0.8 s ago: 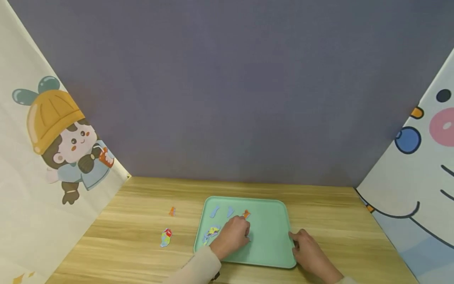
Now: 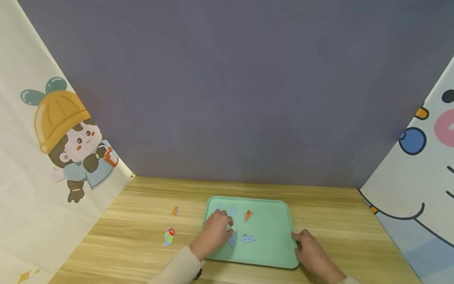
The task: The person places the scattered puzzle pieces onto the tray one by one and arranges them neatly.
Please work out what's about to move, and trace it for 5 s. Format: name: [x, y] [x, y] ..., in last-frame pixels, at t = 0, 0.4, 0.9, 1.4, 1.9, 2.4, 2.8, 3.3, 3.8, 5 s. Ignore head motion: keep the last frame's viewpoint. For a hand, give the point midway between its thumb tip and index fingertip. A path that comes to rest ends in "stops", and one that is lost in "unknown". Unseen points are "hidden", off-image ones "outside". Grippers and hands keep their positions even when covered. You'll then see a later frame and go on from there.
red, yellow and blue puzzle piece: [169, 237] [169, 237] [170, 235] [173, 230] [180, 229] [208, 207] [227, 209] [260, 217] [269, 219] [265, 221]
left hand: [234, 232] [210, 227] [171, 242] [174, 237] [179, 235] [206, 214] [226, 215] [259, 223] [268, 225] [201, 203]

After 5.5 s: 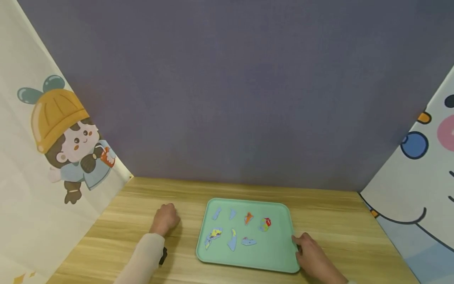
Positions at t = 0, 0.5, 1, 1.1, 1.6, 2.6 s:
small orange puzzle piece: hidden hidden [179, 210] [179, 210] [180, 213] [211, 213]
left hand: [174, 218] [175, 217] [177, 221] [177, 221] [177, 220] [207, 219]

